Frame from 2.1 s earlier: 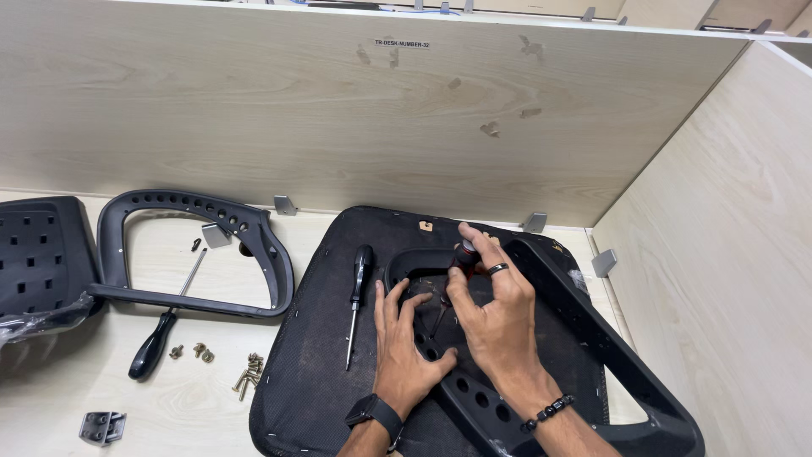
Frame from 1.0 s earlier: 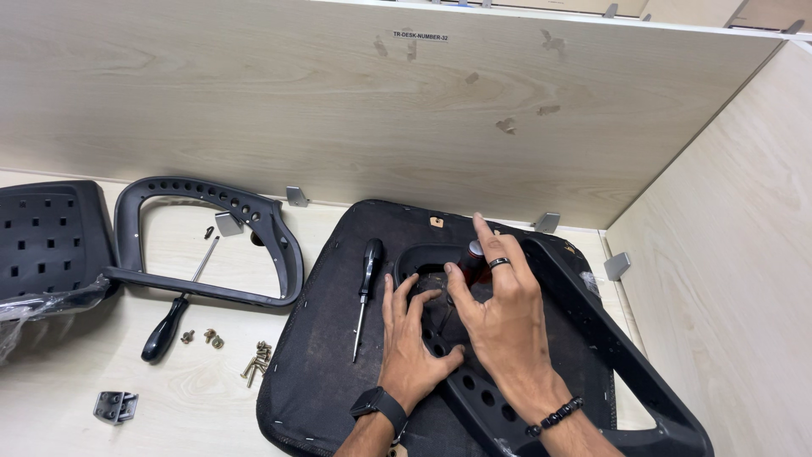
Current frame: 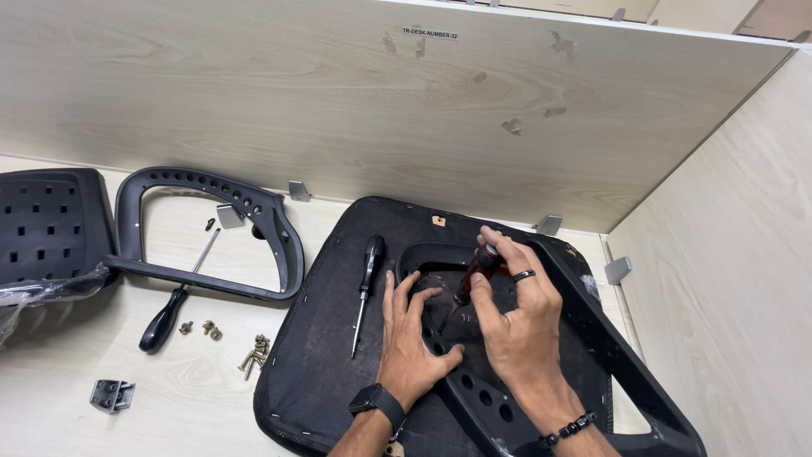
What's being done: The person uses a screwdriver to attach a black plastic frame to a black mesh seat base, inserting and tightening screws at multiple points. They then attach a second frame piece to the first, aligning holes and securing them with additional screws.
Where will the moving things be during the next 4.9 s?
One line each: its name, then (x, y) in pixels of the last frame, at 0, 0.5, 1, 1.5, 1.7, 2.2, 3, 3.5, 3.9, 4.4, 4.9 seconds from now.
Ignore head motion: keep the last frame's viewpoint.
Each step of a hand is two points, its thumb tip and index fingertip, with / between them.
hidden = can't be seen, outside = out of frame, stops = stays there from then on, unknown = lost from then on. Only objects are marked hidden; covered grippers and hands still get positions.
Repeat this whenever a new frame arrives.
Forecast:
red-handled screwdriver: (467, 284) (465, 287) (466, 288) (465, 289) (467, 289) (467, 289) (470, 294) (453, 290) (448, 288) (446, 288) (440, 288)
black plastic armrest frame: (535, 353) (535, 353) (535, 355) (536, 354) (536, 355) (535, 355) (535, 356) (507, 355) stops
left hand: (460, 354)/(438, 295) (459, 354)/(437, 295) (459, 354)/(437, 295) (461, 355)/(439, 296) (460, 354)/(438, 295) (460, 353)/(438, 295) (459, 354)/(439, 297) (437, 340)/(424, 283) stops
right hand: (474, 274)/(482, 233) (475, 274)/(476, 234) (470, 270)/(481, 237) (466, 267)/(476, 244) (481, 273)/(479, 241) (483, 268)/(484, 239) (479, 262)/(494, 261) (463, 270)/(474, 252) (471, 266)/(472, 244) (470, 269)/(483, 229) (457, 264)/(457, 245)

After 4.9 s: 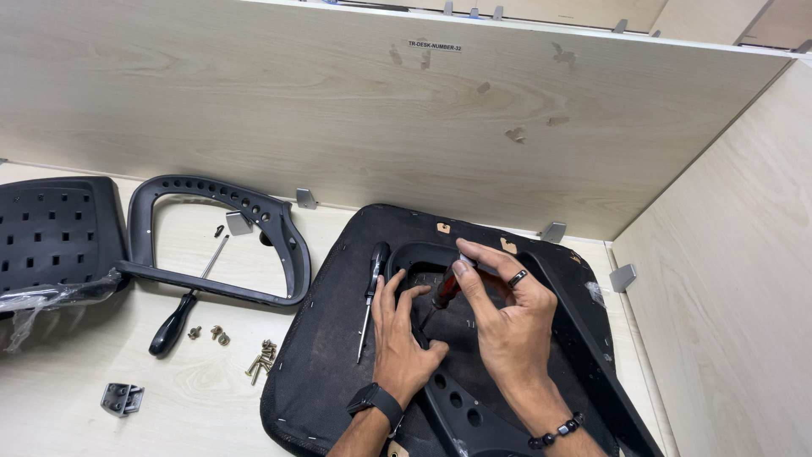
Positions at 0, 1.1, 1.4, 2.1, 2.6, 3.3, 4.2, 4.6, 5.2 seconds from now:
red-handled screwdriver: (444, 294) (449, 292) (445, 293) (517, 312) (490, 395) (489, 396) (512, 308) (483, 316) (432, 344)
black plastic armrest frame: (509, 358) (511, 356) (506, 357) (504, 362) (507, 357) (504, 360) (556, 338) (537, 344) (505, 358)
left hand: (439, 348)/(426, 292) (438, 339)/(391, 275) (434, 338)/(374, 290) (424, 329)/(368, 292) (407, 304)/(381, 289) (407, 317)/(379, 297) (343, 268)/(346, 253) (339, 345)/(335, 326) (357, 336)/(352, 333)
right hand: (461, 271)/(461, 252) (446, 279)/(465, 253) (453, 276)/(462, 246) (516, 261)/(512, 241) (438, 341)/(431, 355) (425, 358)/(425, 348) (469, 331)/(494, 298) (448, 344)/(472, 310) (403, 383)/(424, 340)

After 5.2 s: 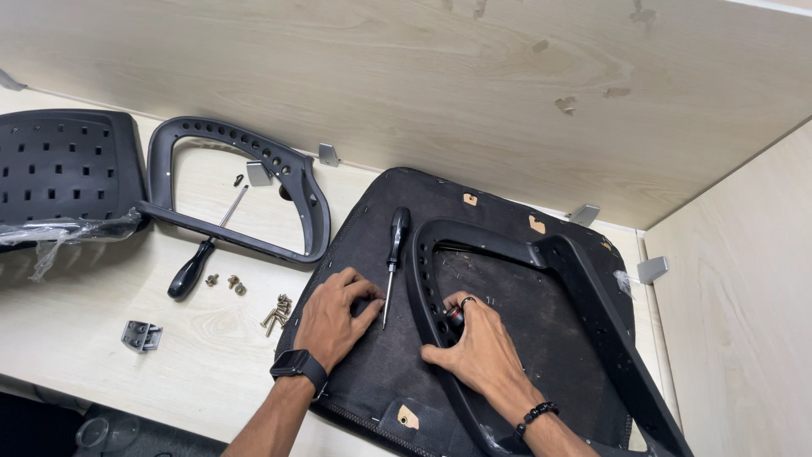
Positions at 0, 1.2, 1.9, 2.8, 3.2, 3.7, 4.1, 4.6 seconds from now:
red-handled screwdriver: (457, 319) (460, 320) (465, 320) (475, 313) (475, 316) (494, 305) (490, 312) (492, 311)
left hand: (379, 303)/(374, 300) (405, 311)/(398, 305) (370, 295)/(361, 288) (452, 311)/(418, 293) (372, 298)/(363, 287) (416, 245)/(409, 244) (456, 241)/(453, 234) (456, 242)/(450, 236)
right hand: (425, 355)/(448, 313) (423, 352)/(448, 318) (427, 343)/(457, 312) (438, 338)/(460, 312) (434, 344)/(464, 312) (454, 304)/(475, 301) (453, 313)/(469, 311) (454, 309)/(470, 315)

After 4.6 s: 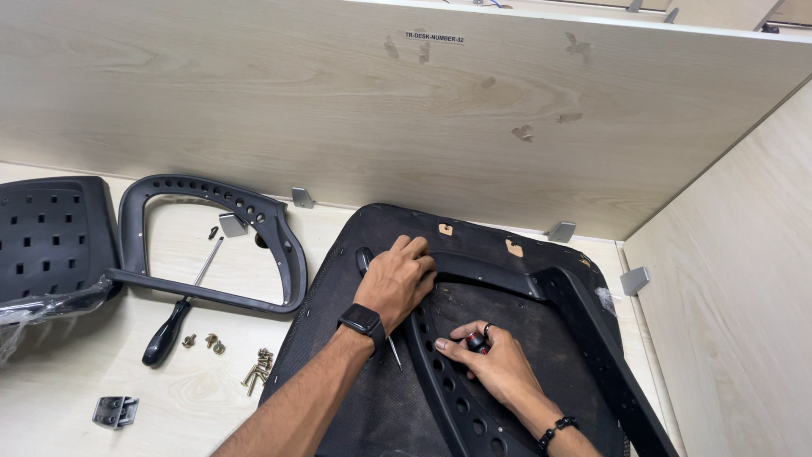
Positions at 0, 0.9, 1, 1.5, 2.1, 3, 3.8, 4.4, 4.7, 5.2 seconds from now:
red-handled screwdriver: (477, 343) (477, 352) (477, 359) (475, 365) (475, 366) (464, 367) (462, 368) (453, 287) (474, 301) (455, 285)
left hand: (434, 276)/(428, 270) (436, 296)/(429, 276) (435, 293)/(428, 274) (435, 279)/(430, 270) (432, 278)/(429, 271) (427, 271)/(404, 258) (423, 273)/(411, 265) (419, 277)/(411, 264) (428, 308)/(405, 266) (431, 310)/(412, 265)
right hand: (438, 345)/(456, 347) (437, 367)/(457, 351) (434, 381)/(455, 358) (434, 385)/(455, 364) (433, 386)/(454, 365) (429, 407)/(446, 367) (425, 412)/(443, 354) (429, 283)/(428, 278) (427, 286)/(436, 284) (430, 278)/(437, 281)

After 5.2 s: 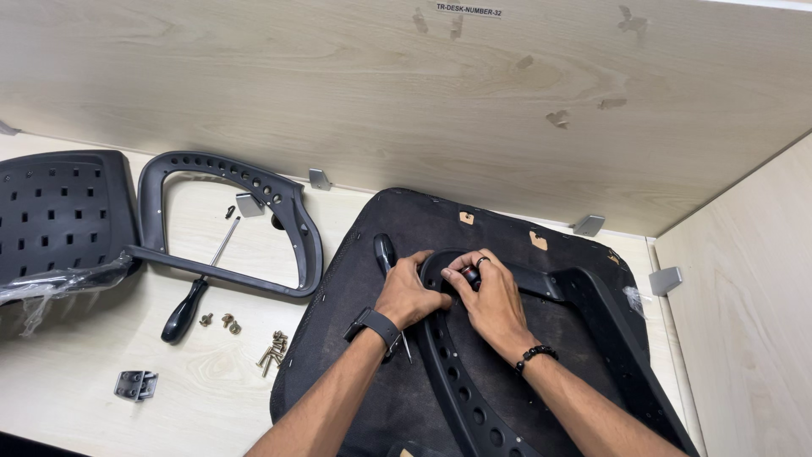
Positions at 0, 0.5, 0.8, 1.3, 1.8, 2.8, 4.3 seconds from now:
red-handled screwdriver: (472, 279) (524, 303) (574, 292) (588, 340) (545, 367) (526, 355) (532, 368)
black plastic armrest frame: (540, 359) (542, 354) (521, 355) (540, 356) (540, 378) (533, 365) (535, 368)
left hand: (446, 305)/(428, 257) (453, 287)/(436, 245) (437, 249)/(427, 219) (452, 356)/(434, 312) (470, 397)/(475, 359) (482, 373)/(496, 381) (482, 408)/(495, 379)
right hand: (446, 272)/(453, 274) (475, 264)/(485, 274) (528, 284)/(539, 283) (580, 295)/(584, 285) (558, 322)/(558, 312) (526, 314)/(533, 305) (521, 350)/(543, 305)

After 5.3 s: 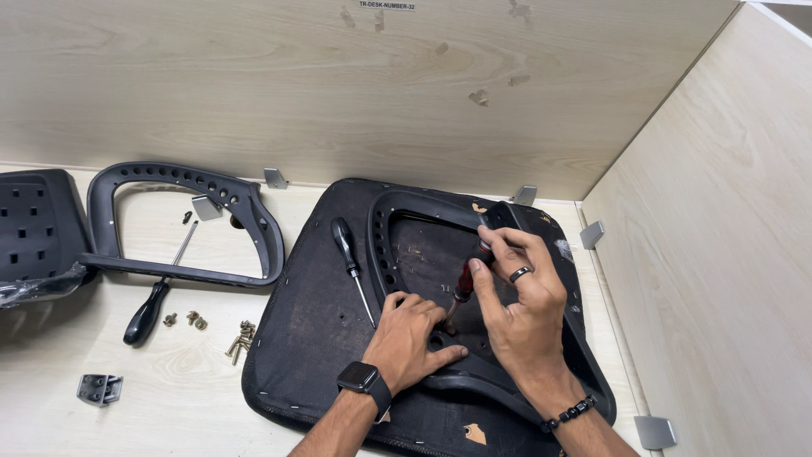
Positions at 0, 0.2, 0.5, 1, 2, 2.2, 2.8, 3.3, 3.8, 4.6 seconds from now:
left hand: (465, 357)/(441, 327) (466, 353)/(437, 329) (469, 350)/(435, 323) (471, 349)/(432, 330) (464, 313)/(448, 304) (464, 320)/(454, 296) (465, 320)/(447, 311) (452, 319)/(455, 310) (458, 322)/(457, 291) (464, 319)/(449, 309)
right hand: (472, 265)/(478, 230) (460, 267)/(479, 234) (465, 270)/(473, 236) (450, 270)/(462, 243) (454, 261)/(462, 242) (476, 262)/(466, 238) (458, 264)/(475, 244) (473, 257)/(472, 239) (479, 262)/(467, 243) (455, 270)/(468, 244)

